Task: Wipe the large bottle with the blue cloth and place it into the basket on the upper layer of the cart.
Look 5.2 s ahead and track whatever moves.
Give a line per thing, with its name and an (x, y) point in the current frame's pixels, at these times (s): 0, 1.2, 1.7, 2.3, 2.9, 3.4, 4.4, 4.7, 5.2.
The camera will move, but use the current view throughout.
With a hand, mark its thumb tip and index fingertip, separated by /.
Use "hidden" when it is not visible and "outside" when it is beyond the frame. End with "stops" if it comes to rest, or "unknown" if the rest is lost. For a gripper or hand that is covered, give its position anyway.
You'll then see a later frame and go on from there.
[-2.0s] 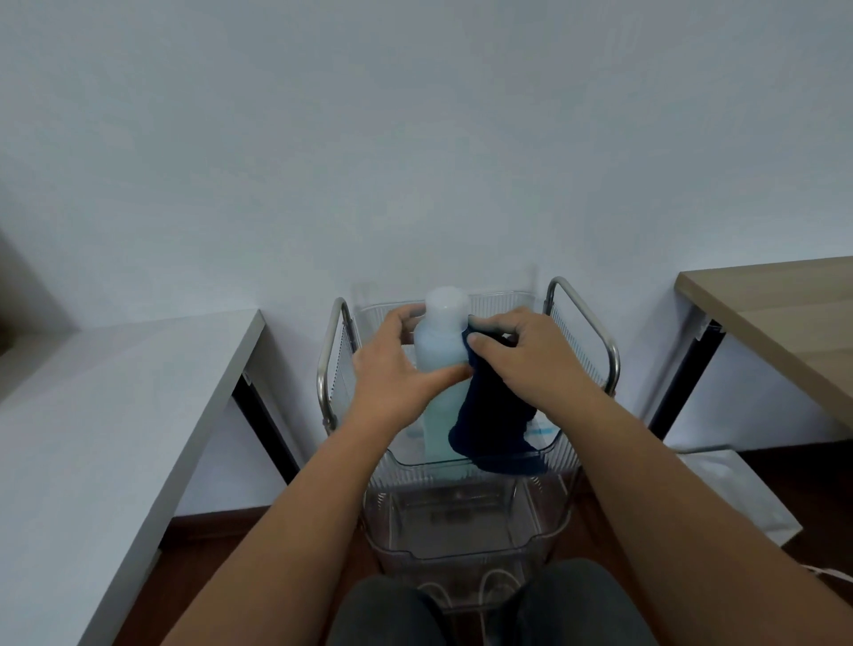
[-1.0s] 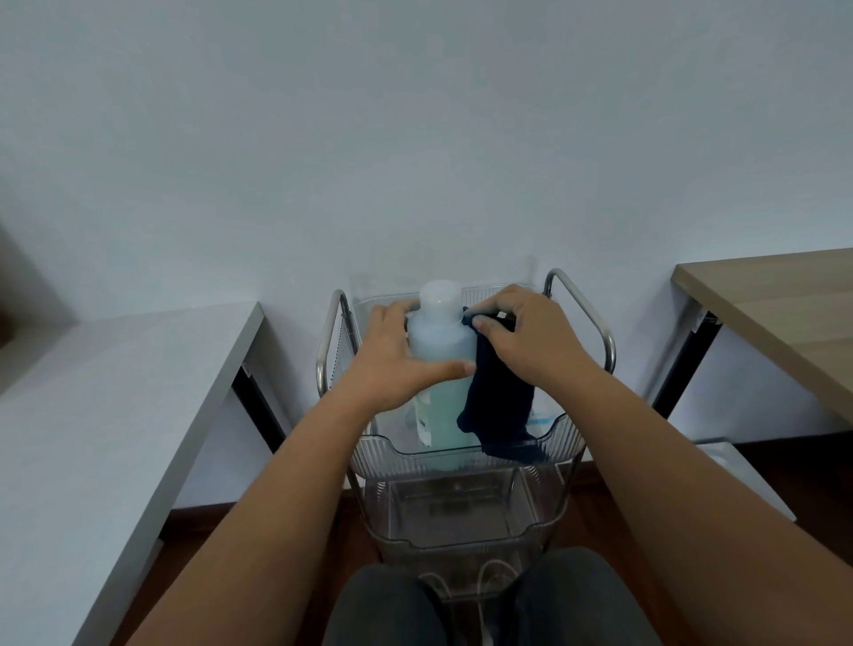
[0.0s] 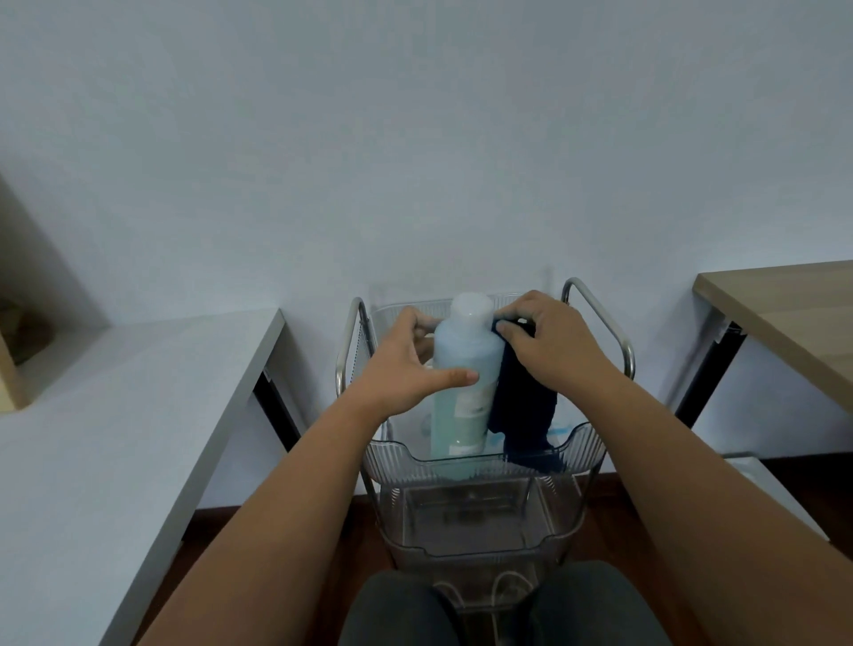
large translucent bottle of blue-green liquid: (464, 378) (454, 382) (454, 379) (454, 379) (452, 378) (446, 379) (437, 375) (423, 365) (399, 319)
dark blue cloth: (525, 400) (521, 396) (522, 397) (515, 402) (514, 401) (506, 396) (483, 414) (464, 397) (523, 360)
left hand: (475, 379)/(441, 336) (482, 339)/(445, 281) (407, 291)/(422, 273) (473, 315)/(457, 283) (477, 320)/(456, 300) (414, 318)/(426, 294) (468, 342)/(415, 298) (459, 328)/(393, 296) (416, 309)/(370, 267)
right hand: (499, 321)/(486, 322) (492, 317)/(476, 314) (481, 315)/(469, 314) (472, 313)/(466, 317) (459, 315)/(455, 317) (449, 315)/(454, 314) (466, 369)/(467, 328) (427, 388)/(449, 332) (457, 299)/(424, 268)

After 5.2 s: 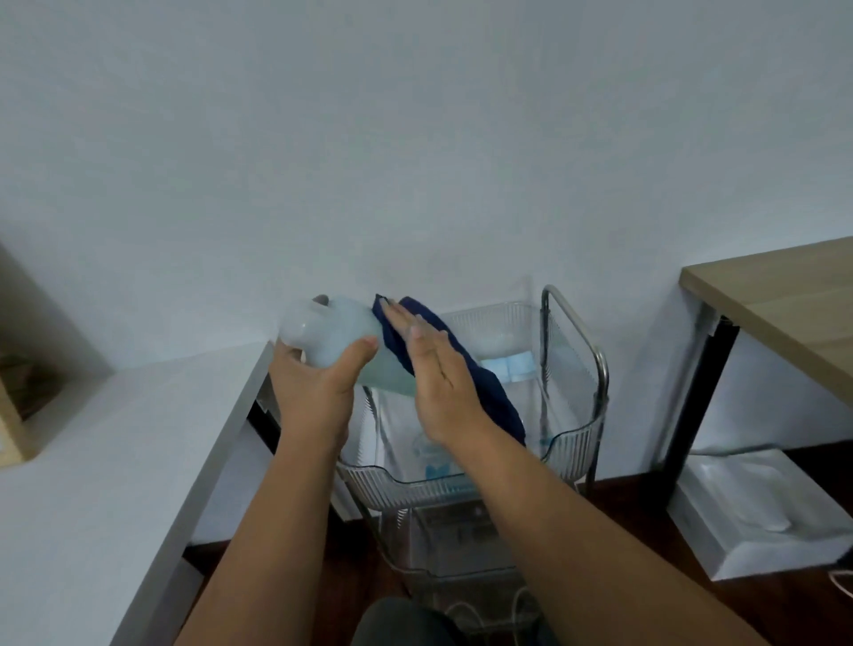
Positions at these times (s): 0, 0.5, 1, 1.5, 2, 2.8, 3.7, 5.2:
large translucent bottle of blue-green liquid: (361, 348) (400, 336) (404, 348) (403, 410) (413, 400) (380, 410) (355, 410) (245, 419)
dark blue cloth: (480, 380) (482, 426) (507, 416) (468, 442) (493, 434) (467, 440) (498, 426) (464, 434)
left hand: (370, 338)/(326, 301) (362, 341)/(335, 271) (351, 327)/(337, 308) (435, 450)/(399, 360) (425, 459)/(403, 338) (420, 443)/(370, 356) (395, 432)/(349, 339) (326, 359)/(307, 326)
right hand: (407, 325)/(376, 298) (512, 346)/(480, 356) (533, 328)/(513, 315) (424, 345)/(396, 359) (501, 354)/(475, 357) (447, 344)/(414, 350) (494, 351)/(478, 368) (457, 343)/(439, 357)

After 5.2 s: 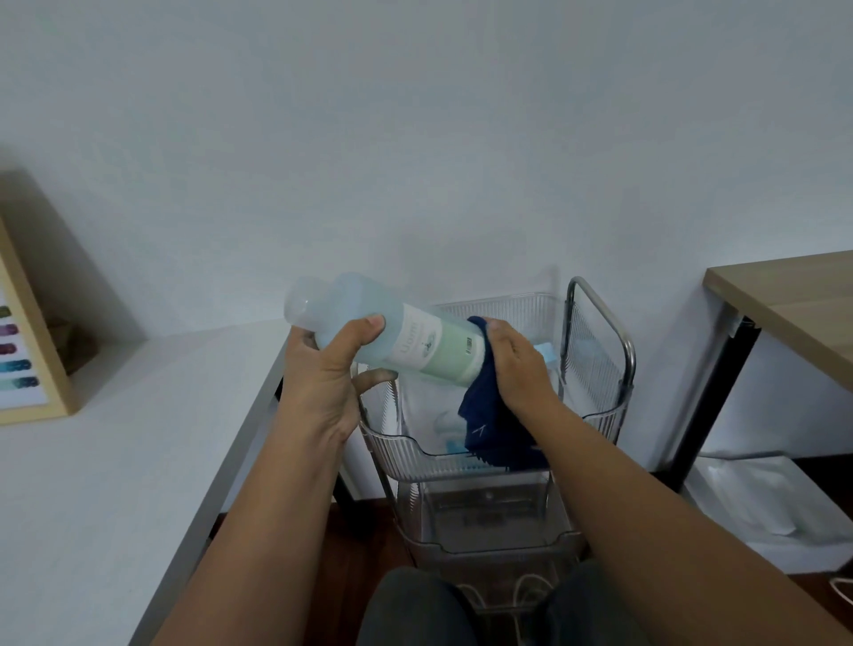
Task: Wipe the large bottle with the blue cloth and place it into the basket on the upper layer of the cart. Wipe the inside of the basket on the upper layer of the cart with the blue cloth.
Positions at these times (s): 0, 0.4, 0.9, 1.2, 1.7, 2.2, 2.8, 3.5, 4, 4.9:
large translucent bottle of blue-green liquid: (391, 330) (409, 330) (401, 347) (399, 355) (399, 355) (399, 355) (399, 355) (381, 341) (364, 317) (375, 325)
dark blue cloth: (493, 410) (521, 404) (525, 399) (527, 388) (516, 345) (492, 338) (508, 419) (464, 417) (473, 418) (459, 435)
left hand: (382, 323)/(358, 294) (395, 304)/(362, 283) (422, 318)/(376, 303) (426, 312)/(355, 265) (476, 289)/(480, 283) (427, 239)/(435, 238) (447, 395)/(456, 375) (421, 347)/(368, 292) (409, 313)/(363, 277) (414, 330)/(372, 286)
right hand: (491, 324)/(471, 337) (519, 326)/(520, 355) (515, 325)/(515, 354) (505, 333)/(508, 332) (516, 260)/(495, 247) (543, 294)/(558, 291) (550, 374)/(540, 348) (461, 450)/(465, 433) (438, 442)/(430, 430) (417, 429)/(420, 423)

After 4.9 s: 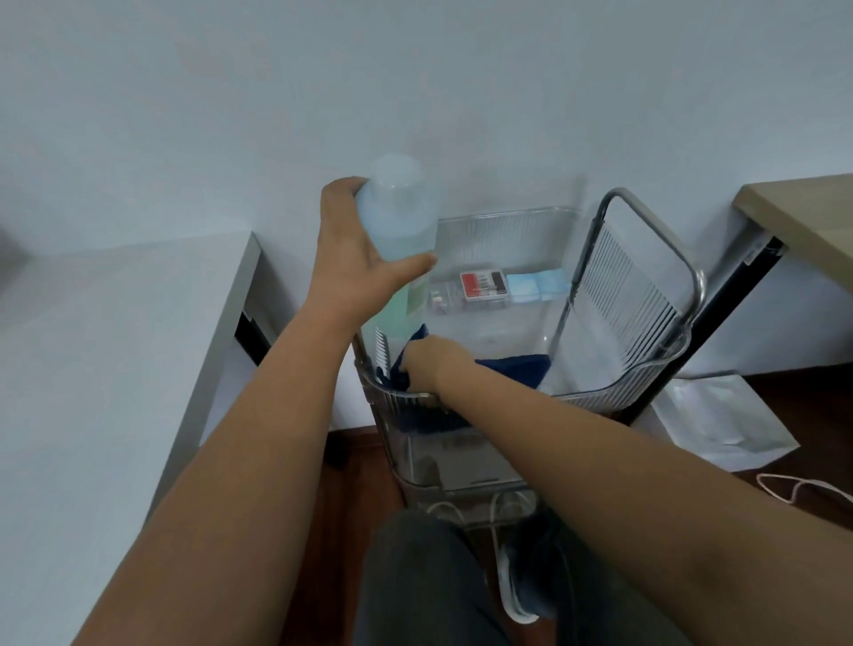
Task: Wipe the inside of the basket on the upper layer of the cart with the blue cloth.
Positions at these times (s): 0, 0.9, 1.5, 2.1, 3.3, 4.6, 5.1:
large translucent bottle of blue-green liquid: (397, 249) (393, 191) (401, 276) stops
dark blue cloth: (467, 377) (417, 356) (522, 370) (563, 382) (547, 367) (460, 408) (550, 356)
left hand: (432, 255)/(369, 190) (426, 185)/(352, 122) (438, 261)/(369, 207) (398, 290)/(371, 223) (366, 297)/(340, 233) (348, 298)/(339, 234) (399, 307)/(351, 234)
right hand: (418, 372)/(419, 364) (405, 358)/(398, 336) (525, 396)/(531, 376) (580, 376)/(569, 349) (547, 371)/(556, 365) (453, 417)/(432, 408) (547, 330)/(540, 313)

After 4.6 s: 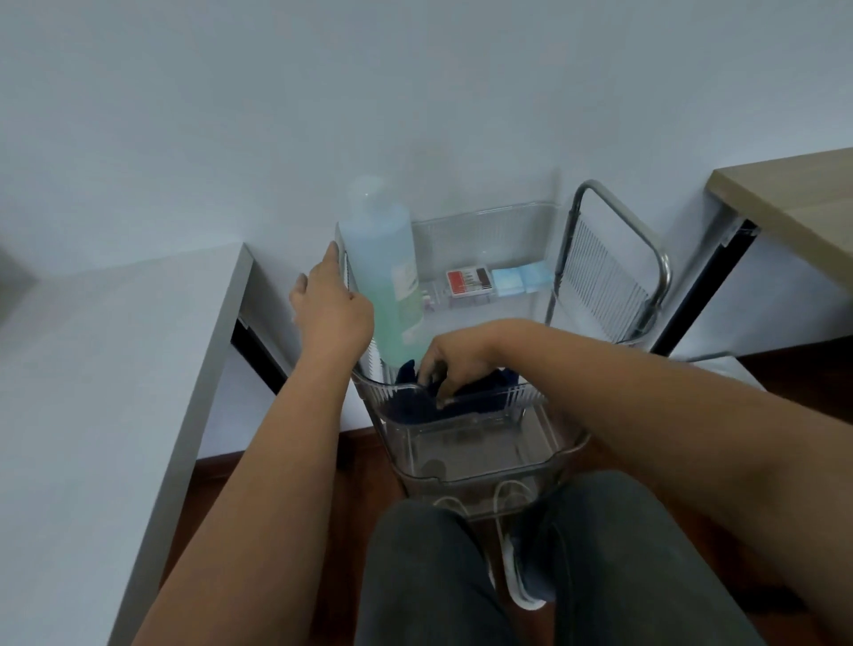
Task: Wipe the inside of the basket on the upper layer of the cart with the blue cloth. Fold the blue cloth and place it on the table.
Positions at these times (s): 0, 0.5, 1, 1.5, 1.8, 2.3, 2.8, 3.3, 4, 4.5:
dark blue cloth: (446, 397) (527, 342) (437, 312) (399, 339) (370, 451) outside outside outside outside outside
left hand: (333, 299)/(322, 239) (378, 303)/(328, 238) (417, 281)/(403, 267) (290, 215)/(324, 205) (180, 249)/(80, 246) unknown
right hand: (440, 406)/(421, 399) (523, 318)/(516, 303) (458, 262)/(480, 226) (403, 240)/(418, 236) (336, 214)/(347, 226) (367, 418)/(331, 402) outside (17, 362)/outside (44, 419)/(80, 434) (139, 437)/(175, 405)

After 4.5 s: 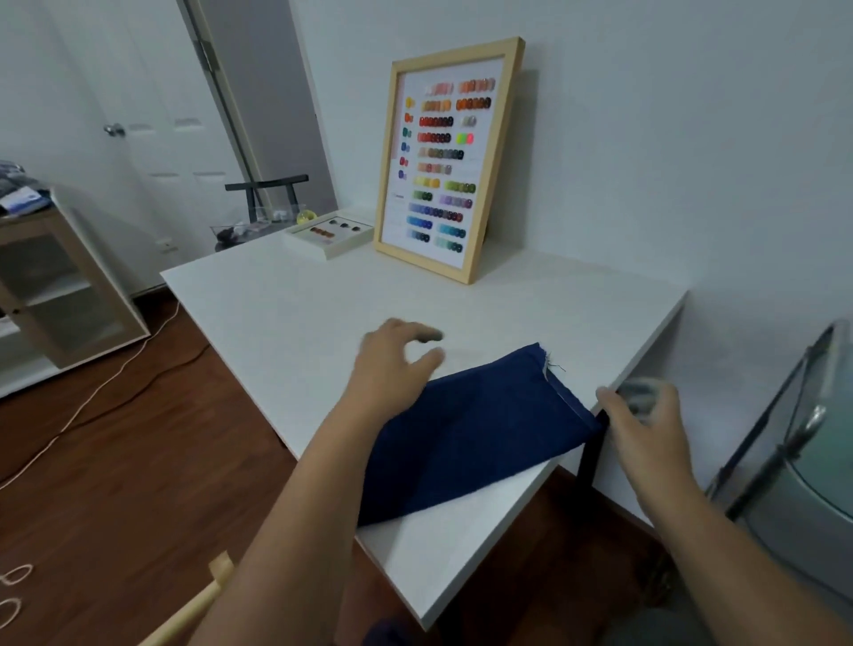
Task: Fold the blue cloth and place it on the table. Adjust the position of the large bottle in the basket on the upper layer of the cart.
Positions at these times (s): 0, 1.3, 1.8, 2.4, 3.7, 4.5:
large translucent bottle of blue-green liquid: (829, 453) (829, 453) (829, 453) (829, 453) (829, 453) outside
dark blue cloth: (467, 433) (540, 276) (466, 454) (481, 437) (519, 412) (519, 412)
left hand: (437, 347)/(444, 331) (449, 288)/(452, 273) (327, 434)/(358, 396) (443, 367)/(444, 354) (633, 318)/(642, 290) outside
right hand: (602, 383)/(624, 378) (597, 292)/(622, 283) (522, 465)/(532, 459) (553, 406)/(552, 416) (714, 386)/(697, 353) outside

